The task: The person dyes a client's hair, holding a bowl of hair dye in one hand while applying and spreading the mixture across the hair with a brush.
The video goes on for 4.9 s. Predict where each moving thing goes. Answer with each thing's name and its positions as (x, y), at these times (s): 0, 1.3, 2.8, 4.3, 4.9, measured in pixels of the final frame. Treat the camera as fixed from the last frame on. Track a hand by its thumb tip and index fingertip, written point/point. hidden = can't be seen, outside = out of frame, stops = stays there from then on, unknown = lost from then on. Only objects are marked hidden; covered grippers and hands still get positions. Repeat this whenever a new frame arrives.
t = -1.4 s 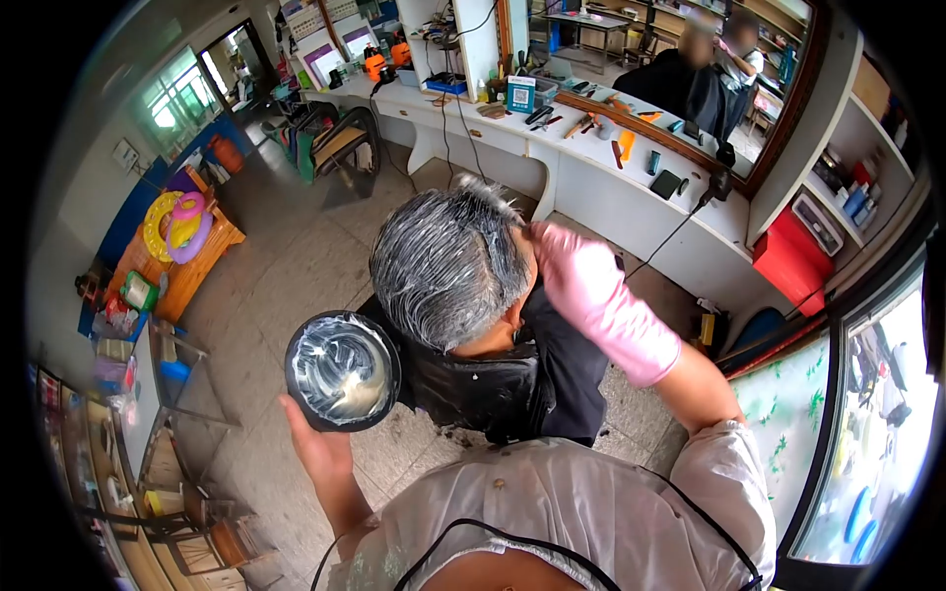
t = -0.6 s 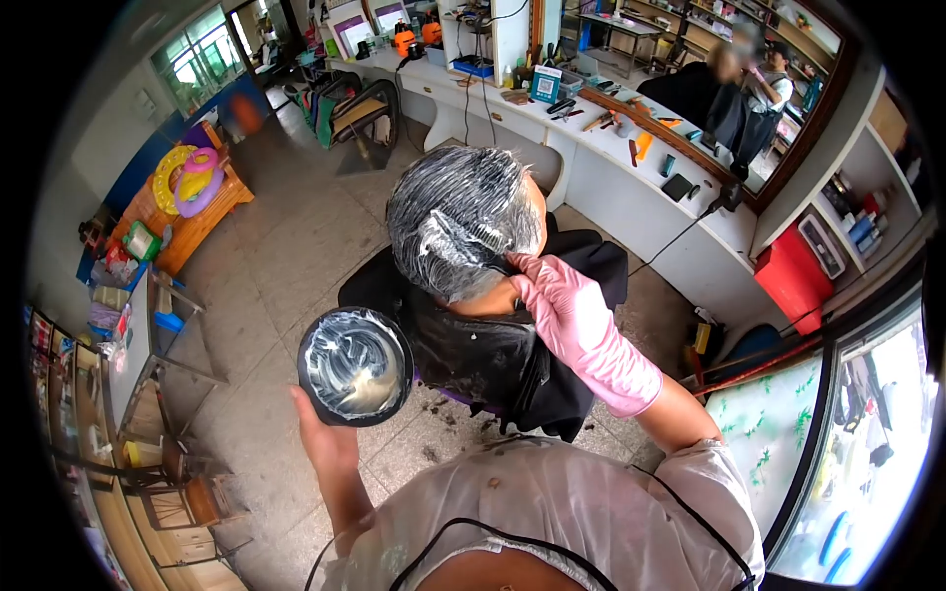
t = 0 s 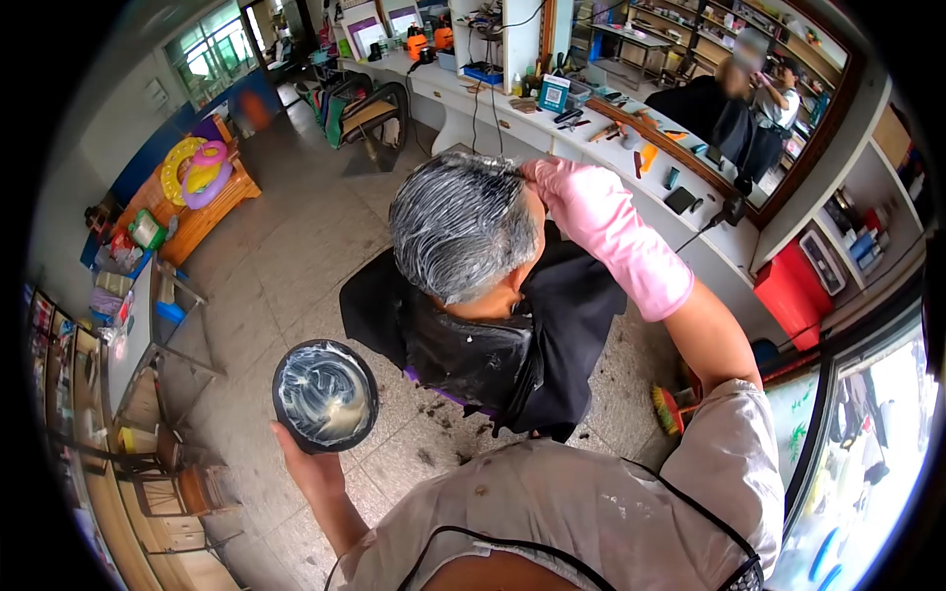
black bowl of hair dye: (325, 396) (354, 371) (344, 371) (341, 370) hidden
black tinting brush with comb: (503, 171) (483, 147) (489, 111) (474, 133) (479, 165)
left hand: (271, 425)/(292, 395) (294, 413)/(309, 380) (285, 409)/(299, 377) (281, 411)/(299, 378) unknown
right hand: (545, 179)/(531, 169) (527, 159)/(522, 153) (523, 133)/(523, 130) (525, 165)/(520, 156) (518, 193)/(514, 189)

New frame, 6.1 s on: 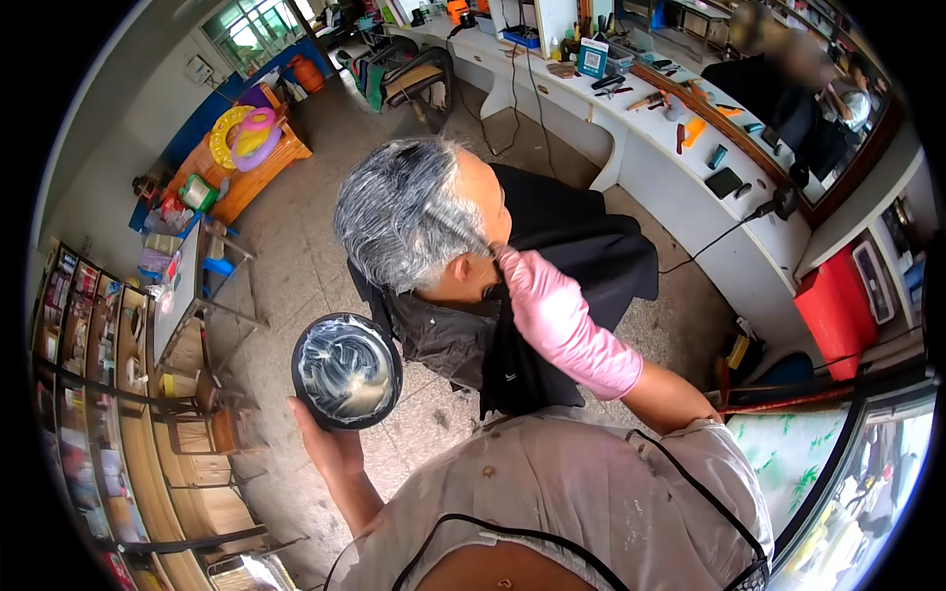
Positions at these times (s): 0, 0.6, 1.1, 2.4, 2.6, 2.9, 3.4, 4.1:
black tinting brush with comb: (466, 233) (509, 240) (501, 267) (395, 339) (373, 385) (362, 404) (448, 303) (453, 254)
right hand: (521, 279)/(503, 249) (537, 296)/(527, 272) (537, 314)/(529, 292) (438, 377)/(428, 357) (417, 396)/(410, 388) (394, 404)/(389, 397) (478, 358)/(460, 358) (503, 312)/(493, 283)

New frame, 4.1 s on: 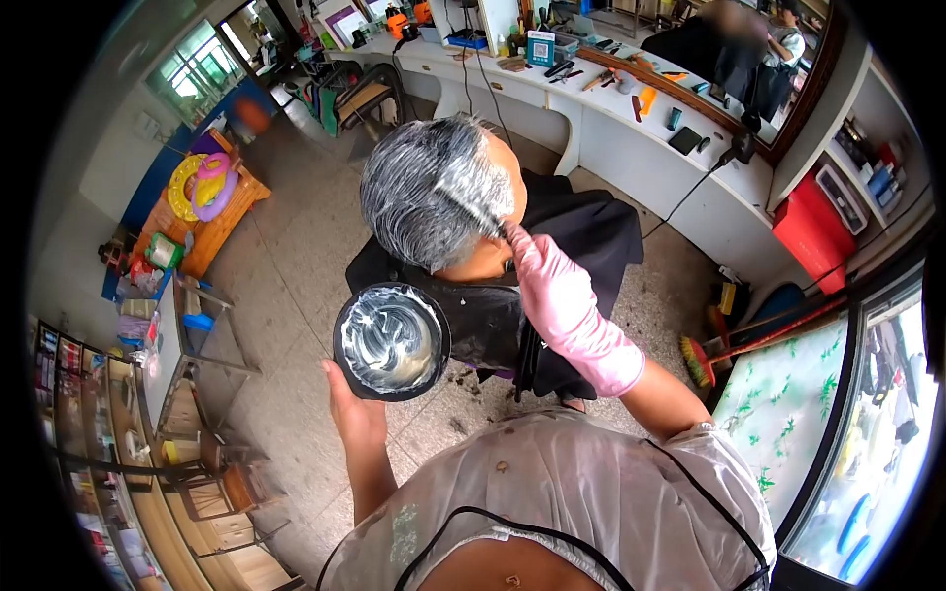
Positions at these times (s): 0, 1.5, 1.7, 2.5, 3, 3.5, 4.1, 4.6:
black tinting brush with comb: (476, 207) (516, 205) (466, 234) (550, 200) (514, 175) (443, 176) (519, 162) (487, 178)
right hand: (530, 254)/(517, 227) (536, 265)/(534, 228) (510, 280)/(496, 241) (586, 199)/(579, 189) (546, 148)/(538, 139) (469, 143)/(458, 135) (556, 133)/(541, 124) (529, 151)/(512, 144)

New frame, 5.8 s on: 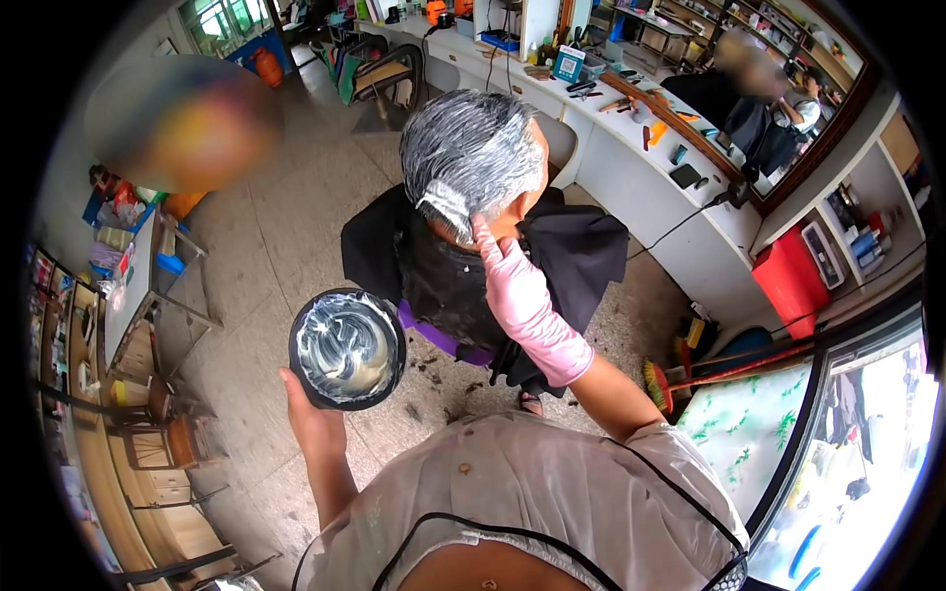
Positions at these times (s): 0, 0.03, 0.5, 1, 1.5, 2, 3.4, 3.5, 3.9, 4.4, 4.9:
black bowl of hair dye: (347, 349) (348, 347) (345, 351) (346, 350) (347, 350) (348, 349) (352, 343) (352, 342) (360, 349) (379, 350) (362, 345)
black tinting brush with comb: (451, 210) (452, 208) (568, 170) (474, 220) (562, 164) (510, 186) (560, 150) (571, 138) (515, 154) (502, 129) (480, 149)
right hand: (498, 249)/(493, 219) (502, 252)/(493, 212) (559, 211)/(557, 200) (493, 244)/(490, 227) (575, 192)/(574, 182) (559, 201)/(541, 182) (605, 158)/(586, 145) (610, 143)/(597, 131) (564, 138)/(541, 131) (548, 121)/(532, 113) (533, 136)/(503, 122)

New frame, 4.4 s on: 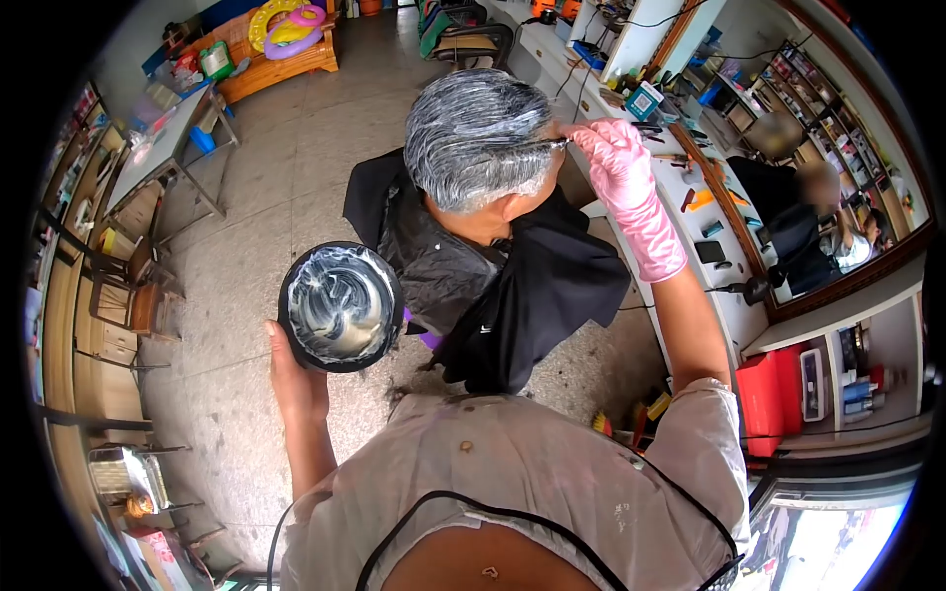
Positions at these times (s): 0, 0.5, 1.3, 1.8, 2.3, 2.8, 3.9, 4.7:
black bowl of hair dye: (340, 306) (327, 295) (319, 291) (319, 289) (319, 286) (319, 285) hidden (309, 289)
black tinting brush with comb: (538, 143) (505, 155) (465, 205) (563, 114) (529, 143) (526, 127) (484, 157) (470, 191)
left hand: (266, 326)/(300, 302) (252, 312)/(286, 292) (248, 309)/(282, 292) unknown
right hand: (586, 153)/(573, 139) (563, 162)/(536, 137) (531, 192)/(494, 174) (599, 127)/(595, 111) (572, 136)/(570, 128) (574, 126)/(559, 110) (544, 158)/(521, 142) (526, 194)/(491, 174)

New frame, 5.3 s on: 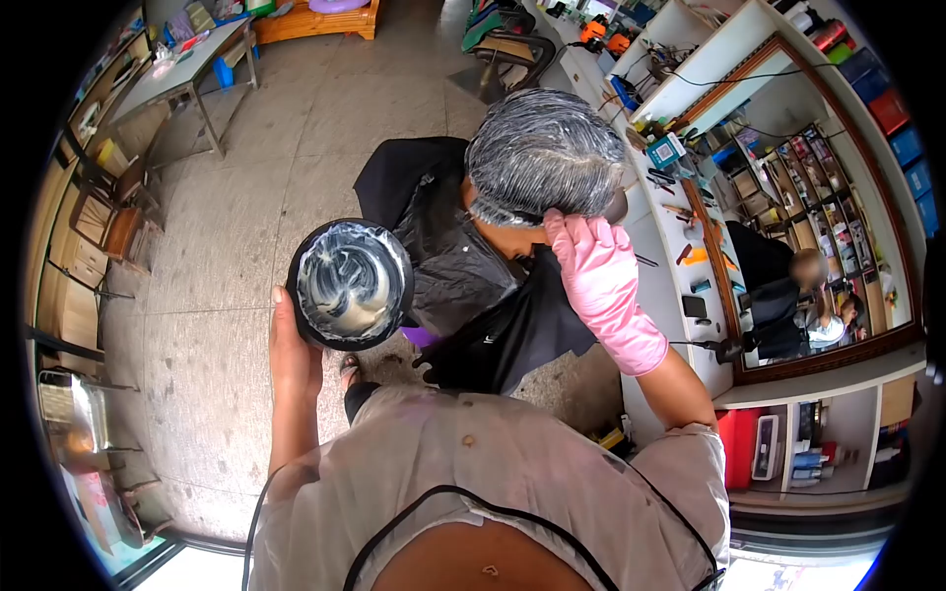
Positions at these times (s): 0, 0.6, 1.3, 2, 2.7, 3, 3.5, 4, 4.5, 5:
black tinting brush with comb: (520, 217) (596, 138) (556, 221) (610, 189) (608, 129) (603, 175) (580, 259) (634, 169) (608, 124) (631, 166)
left hand: (274, 290)/(308, 276) (273, 285)/(309, 272) (274, 283)/(310, 269) (276, 281)/(312, 266) (278, 284)/(313, 267) (276, 280)/(312, 265) (276, 267)/(316, 255) (275, 276)/(310, 261) (274, 287)/(308, 265) (280, 279)/(317, 258)
right hand: (569, 248)/(552, 215) (642, 167)/(638, 154) (608, 234)/(600, 210) (654, 212)/(651, 190) (644, 149)/(639, 137) (648, 192)/(642, 183) (624, 262)/(625, 247) (661, 187)/(661, 176) (652, 139)/(649, 122) (671, 185)/(673, 173)

